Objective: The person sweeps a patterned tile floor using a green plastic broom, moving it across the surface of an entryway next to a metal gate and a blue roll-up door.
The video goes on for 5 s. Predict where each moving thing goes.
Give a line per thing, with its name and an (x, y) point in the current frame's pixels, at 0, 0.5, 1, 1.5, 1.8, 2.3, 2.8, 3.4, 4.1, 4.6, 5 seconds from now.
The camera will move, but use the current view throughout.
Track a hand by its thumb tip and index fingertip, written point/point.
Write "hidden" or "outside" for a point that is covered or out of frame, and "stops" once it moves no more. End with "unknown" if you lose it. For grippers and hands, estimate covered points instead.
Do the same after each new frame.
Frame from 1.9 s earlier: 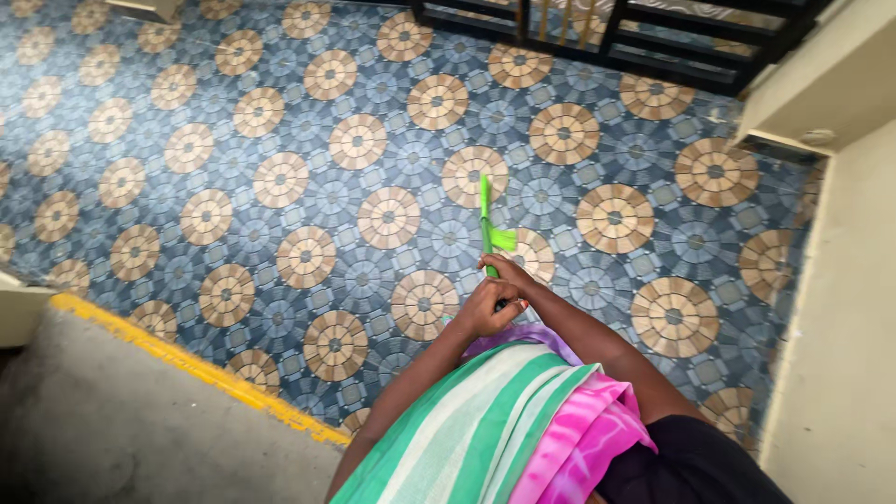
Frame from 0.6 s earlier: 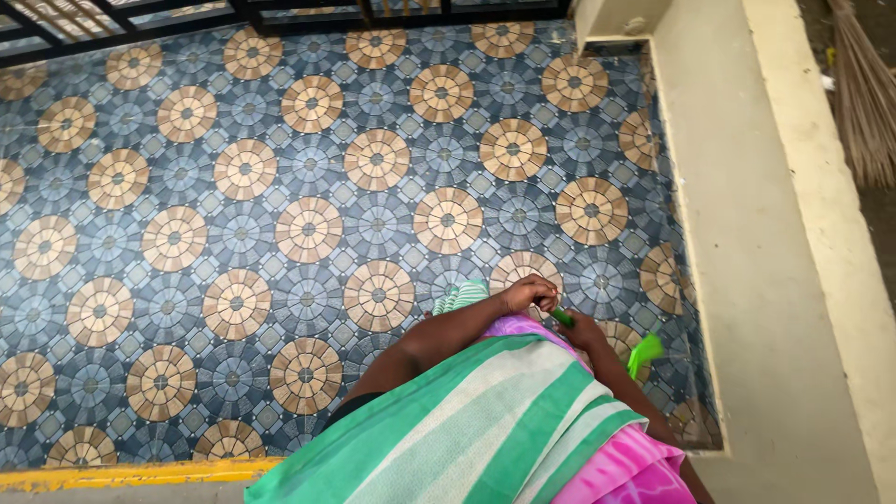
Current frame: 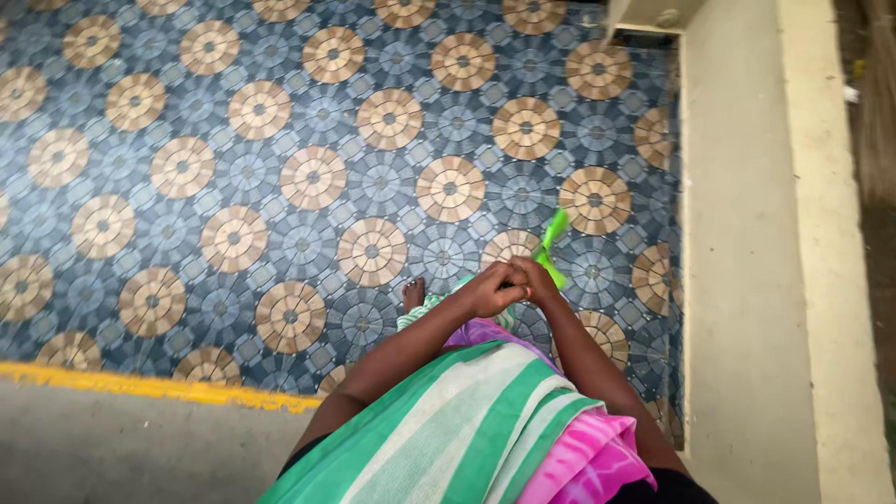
green plastic broom: (547, 252) (408, 261) (405, 234) (503, 254) (506, 336) (401, 282) (255, 295) (469, 217) (467, 203) (220, 260) (195, 286)
left hand: (526, 295)/(513, 298) (490, 321)/(481, 325) (471, 321)/(465, 314) (458, 322)/(447, 316) (448, 315)/(444, 321) (347, 299)/(351, 307) (359, 329)/(351, 332) (466, 263)/(451, 269) (464, 268)/(460, 273) (336, 289)/(327, 295) (313, 275)/(309, 278)
right hand: (508, 277)/(508, 269) (438, 293)/(427, 289) (430, 287)/(430, 275) (466, 290)/(471, 283) (456, 317)/(459, 315) (375, 301)/(375, 292) (313, 327)/(308, 315) (460, 246)/(460, 241) (459, 239)/(458, 226) (298, 300)/(287, 290) (284, 294)/(274, 287)

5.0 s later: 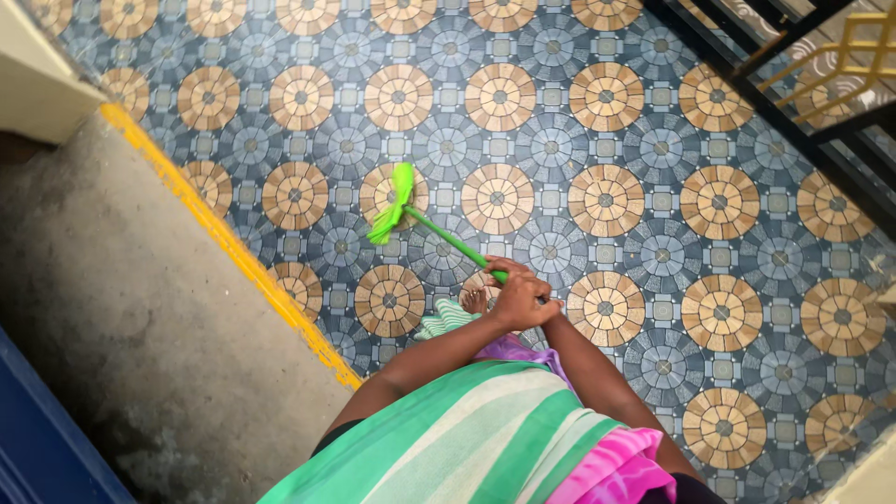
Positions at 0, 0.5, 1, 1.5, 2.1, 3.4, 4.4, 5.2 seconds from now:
green plastic broom: (431, 227) (631, 204) (708, 248) (609, 151) (527, 159) (796, 266) (519, 123) (695, 148)
left hand: (559, 306)/(545, 300) (658, 321)/(640, 313) (683, 344)/(666, 333) (625, 223)/(620, 226) (620, 212)/(594, 222) (739, 220)/(719, 231) (633, 162)/(610, 170) (639, 204)/(626, 202)
right hand: (495, 285)/(489, 272) (621, 279)/(622, 270) (669, 293)/(673, 288) (574, 204)/(589, 200) (548, 204)/(547, 198) (720, 234)/(723, 235) (545, 163)/(537, 149) (638, 176)/(637, 177)

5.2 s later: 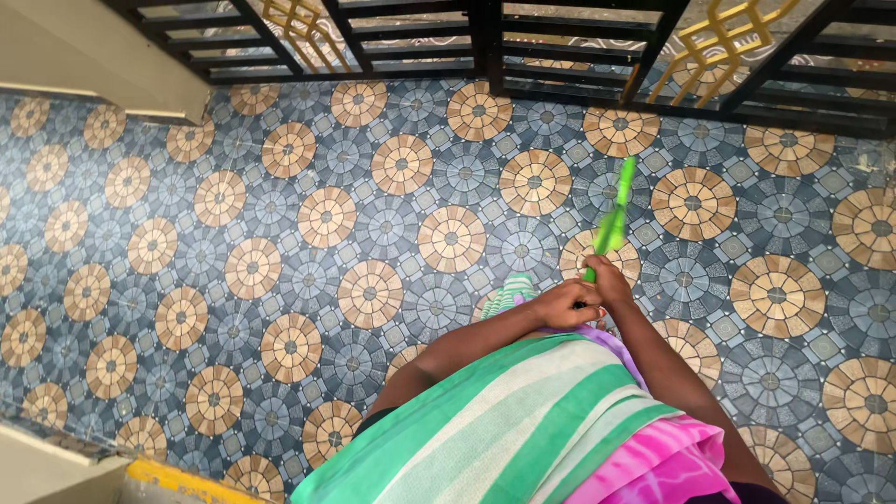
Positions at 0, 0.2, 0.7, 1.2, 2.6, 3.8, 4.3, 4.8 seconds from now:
green plastic broom: (612, 227) (660, 270) (678, 217) (528, 209) (802, 205) (446, 270) (507, 217) (688, 237)
left hand: (598, 315)/(587, 314) (600, 291)/(592, 298) (610, 227)/(605, 239) (611, 260)/(600, 265) (723, 194)/(716, 210) (561, 234)/(548, 243) (617, 270)/(604, 269) (704, 344)/(689, 339)
right hand: (581, 265)/(581, 263) (595, 284)/(602, 279) (608, 234)/(605, 229) (538, 252)/(537, 251) (707, 210)/(712, 207) (506, 270)/(489, 263) (557, 266)/(545, 248) (673, 303)/(666, 286)

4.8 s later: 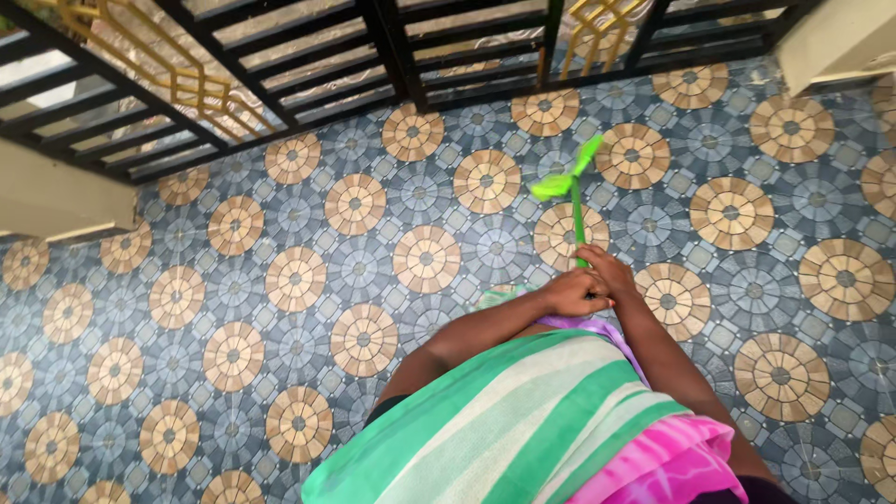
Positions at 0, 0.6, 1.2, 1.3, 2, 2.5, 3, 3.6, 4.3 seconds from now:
green plastic broom: (577, 204) (701, 297) (533, 265) (505, 264) (319, 393) (320, 463) (408, 421) (493, 417) (350, 423)
left hand: (610, 307)/(598, 304) (654, 321)/(637, 322) (572, 356)/(558, 354) (560, 356)/(546, 357) (448, 395)/(443, 396) (458, 503)/(460, 481) outside outside (510, 465)/(485, 453)
right hand: (583, 270)/(574, 256) (646, 312)/(645, 297) (528, 317)/(532, 299) (513, 319)/(511, 301) (420, 409)/(399, 393) (431, 477)/(422, 459) (467, 491)/(470, 477) (504, 474)/(516, 460) (432, 433)/(423, 411)

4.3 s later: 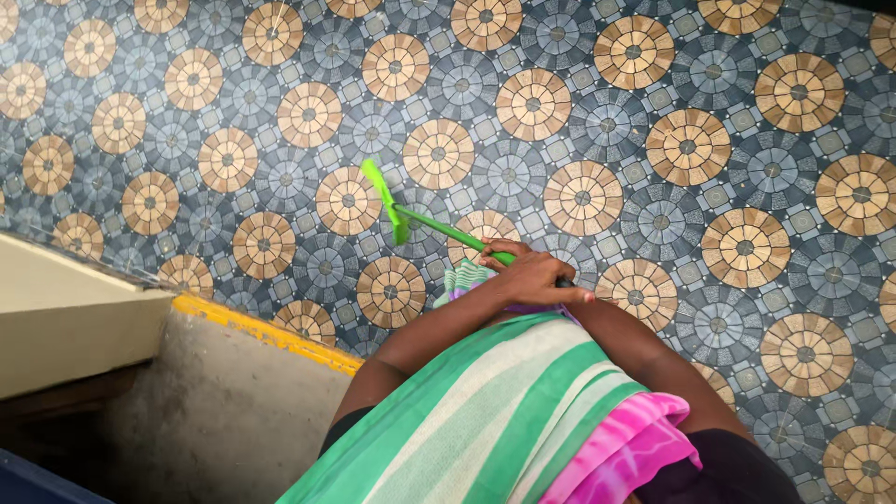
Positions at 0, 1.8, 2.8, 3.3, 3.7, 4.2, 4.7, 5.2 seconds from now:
green plastic broom: (431, 224) outside outside outside outside outside (616, 4) (572, 28)
left hand: (587, 300)/(554, 292) outside unknown
right hand: (497, 268)/(493, 249) (743, 43)/(756, 35) outside outside outside (616, 8)/(625, 6) (625, 14)/(627, 17) (534, 44)/(547, 42)

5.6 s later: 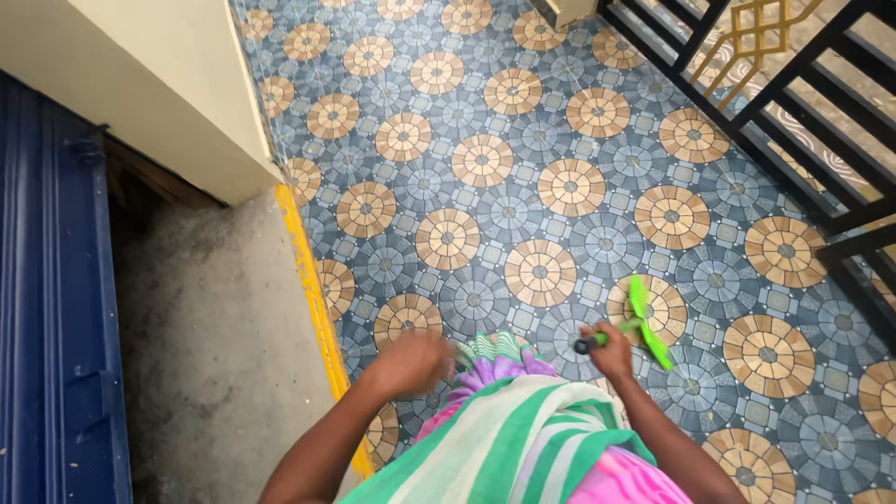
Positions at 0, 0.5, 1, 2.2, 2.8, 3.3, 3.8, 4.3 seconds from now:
green plastic broom: (626, 328) (500, 278) (594, 280) (545, 381) outside (400, 471) (519, 381) (642, 369)
left hand: (448, 383)/(450, 370) (551, 312)/(536, 314) (568, 319)/(562, 329) (472, 408)/(471, 436) outside outside/(518, 501) (573, 478)/(556, 478) (582, 427)/(578, 437)
right hand: (582, 326)/(594, 330) (515, 300)/(506, 298) (556, 314)/(561, 302) (491, 410)/(488, 396) outside (475, 481)/(468, 461) (537, 441)/(537, 432) (582, 416)/(580, 406)

